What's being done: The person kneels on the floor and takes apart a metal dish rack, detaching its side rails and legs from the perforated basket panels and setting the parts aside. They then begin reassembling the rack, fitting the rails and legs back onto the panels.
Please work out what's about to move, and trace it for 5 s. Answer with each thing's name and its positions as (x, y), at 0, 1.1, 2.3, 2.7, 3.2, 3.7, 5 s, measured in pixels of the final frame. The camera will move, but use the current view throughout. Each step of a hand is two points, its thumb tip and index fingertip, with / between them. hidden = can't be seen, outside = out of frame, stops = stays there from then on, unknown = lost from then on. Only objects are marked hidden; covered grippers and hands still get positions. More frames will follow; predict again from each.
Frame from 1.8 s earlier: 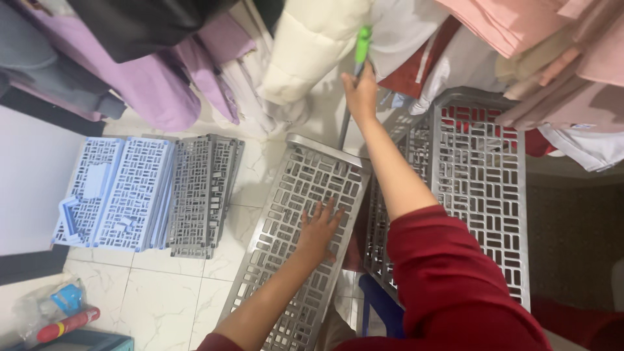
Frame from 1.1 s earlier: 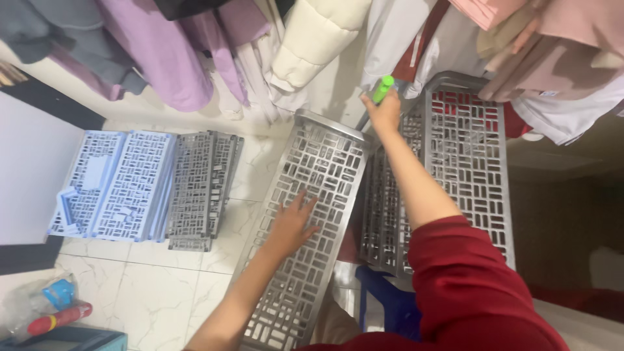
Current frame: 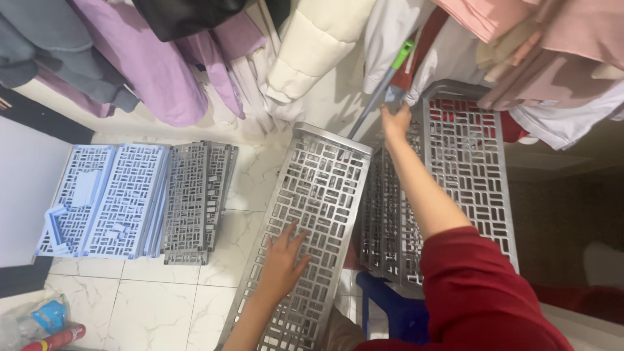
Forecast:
silver perforated shelf rack: (304, 234) (301, 252) outside outside outside outside outside
silver U-shaped rack handle: hidden (277, 338) outside outside outside outside outside
left hand: (309, 257)/(305, 231) (236, 345)/(251, 319) outside outside outside outside outside
right hand: (381, 102)/(403, 94) (308, 347)/(300, 332) outside outside outside outside outside

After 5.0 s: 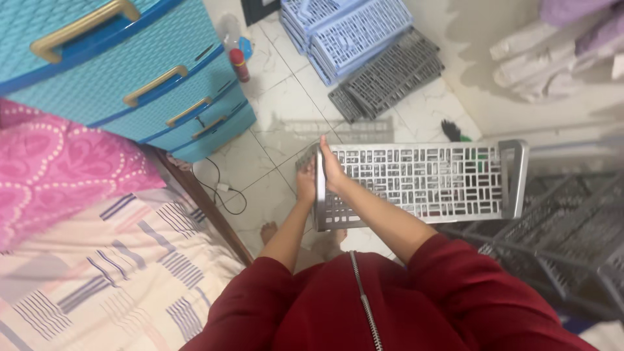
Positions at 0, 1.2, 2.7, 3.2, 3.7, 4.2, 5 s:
silver perforated shelf rack: (419, 182) (413, 173) (416, 165) (418, 168) (418, 167) (417, 169) (413, 161)
silver U-shaped rack handle: (320, 185) (324, 179) (329, 168) (330, 171) (331, 175) (329, 176) (323, 176)
left hand: (313, 156)/(316, 149) (319, 171)/(319, 175) (325, 163)/(326, 179) (329, 165)/(326, 178) (330, 166)/(312, 136) (318, 151)/(321, 141) (307, 155)/(301, 142)
right hand: (322, 130)/(311, 157) (327, 188)/(318, 199) (332, 173)/(326, 198) (320, 189)/(322, 200) (321, 193)/(322, 200) stops

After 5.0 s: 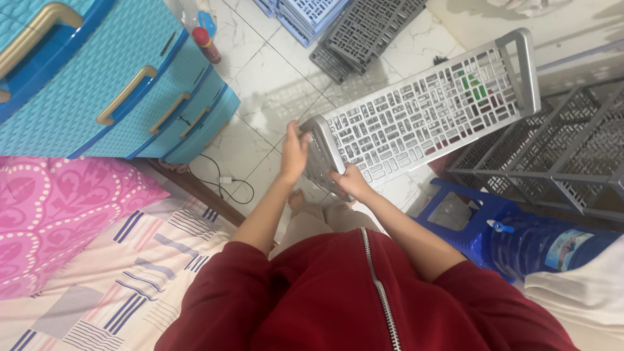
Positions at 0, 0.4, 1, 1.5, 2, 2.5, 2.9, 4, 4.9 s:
silver perforated shelf rack: (421, 115) (419, 120) (416, 119) (364, 129) (340, 137) (325, 139) (320, 145) (325, 144) (313, 137)
silver U-shaped rack handle: (331, 152) (331, 151) (317, 128) (358, 119) (347, 124) stops
silver U-shaped rack handle: (527, 71) (527, 71) (527, 71) (527, 71) (527, 71) (502, 102) (528, 86) (518, 81) (511, 88)
left hand: (308, 133)/(299, 121) (337, 151)/(332, 145) (338, 144)/(327, 137) (255, 130)/(262, 137) (249, 119)/(231, 102) (412, 112)/(412, 86) (407, 109)/(408, 82) (413, 126)/(405, 91) (409, 97)/(432, 87)
right hand: (327, 171)/(331, 176) (332, 163)/(333, 179) (321, 144)/(328, 154) (359, 143)/(371, 136) (356, 130)/(378, 111) (433, 100)/(442, 96) (417, 94)/(411, 108) (441, 118)/(430, 121) (422, 141)/(417, 144)

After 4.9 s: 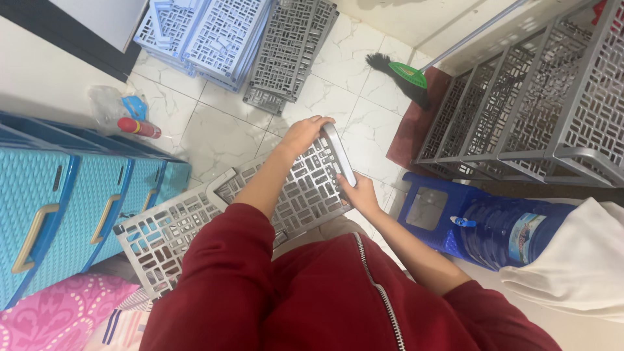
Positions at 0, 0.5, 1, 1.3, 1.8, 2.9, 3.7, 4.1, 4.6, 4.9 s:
silver perforated shelf rack: (229, 210) (230, 210) (232, 213) (230, 214) (231, 214) (232, 209) (234, 210) (252, 209) stops
silver U-shaped rack handle: (215, 196) (215, 196) (215, 196) (215, 196) (215, 196) (215, 196) (215, 196) (246, 211) (250, 202) (269, 189)
silver U-shaped rack handle: (340, 156) (342, 157) (342, 157) (341, 157) (343, 158) (344, 156) (333, 141) (270, 176) (249, 196) (268, 184)
left hand: (316, 135)/(333, 120) (321, 126)/(327, 103) (342, 192)/(339, 173) (345, 193)/(341, 169) (351, 217)/(342, 174) (352, 213)/(347, 176) (342, 193)/(335, 164) (249, 209)/(227, 200) (262, 200)/(256, 197) (283, 192)/(271, 184)
right hand: (339, 176)/(340, 177) (338, 181)/(345, 180) (335, 174)/(338, 189) (334, 173)/(338, 192) (340, 170)/(342, 192) (339, 174)/(341, 186) (334, 169)/(340, 170) (280, 196)/(282, 171) (273, 226)/(257, 197) (293, 216)/(278, 185)

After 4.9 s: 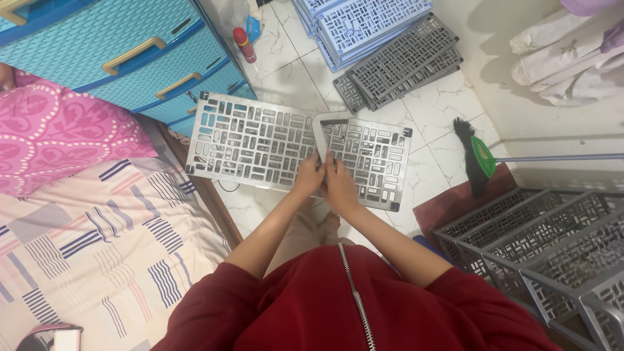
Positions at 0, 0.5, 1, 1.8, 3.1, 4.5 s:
silver perforated shelf rack: (297, 151) (300, 151) (299, 145) (293, 138) (306, 162) (310, 151)
left hand: (329, 158)/(323, 146) (219, 160)/(217, 148) (214, 183)/(192, 162) (241, 172)/(238, 162) (236, 112)/(241, 108) (212, 154)/(224, 164)
right hand: (321, 183)/(330, 149) (331, 174)/(345, 144) (223, 192)/(209, 164) (233, 176)/(228, 170) (242, 129)/(236, 124) (238, 180)/(209, 161)

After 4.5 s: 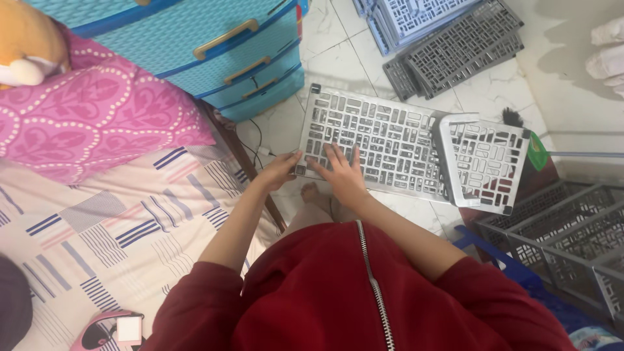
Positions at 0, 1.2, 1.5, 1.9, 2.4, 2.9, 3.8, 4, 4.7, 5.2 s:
silver perforated shelf rack: (409, 148) (401, 138) (402, 136) (404, 138) (403, 137) (415, 157) (421, 157) (422, 158) (403, 148) (394, 156)
left hand: (301, 149)/(305, 158) (471, 218)/(484, 197) (446, 205)/(450, 192) (450, 207)/(453, 194) (505, 188)/(511, 169) (494, 142)/(466, 128) (489, 146)/(466, 135) (496, 144)/(471, 132) (504, 137)/(473, 132) (447, 78)/(454, 60)
right hand: (332, 177)/(307, 158) (468, 203)/(487, 189) (461, 206)/(468, 191) (460, 207)/(467, 192) (466, 203)/(462, 184) (491, 137)/(488, 125) (492, 134)/(486, 132) (498, 130)/(492, 125) (480, 188)/(463, 202) (493, 190)/(476, 191)

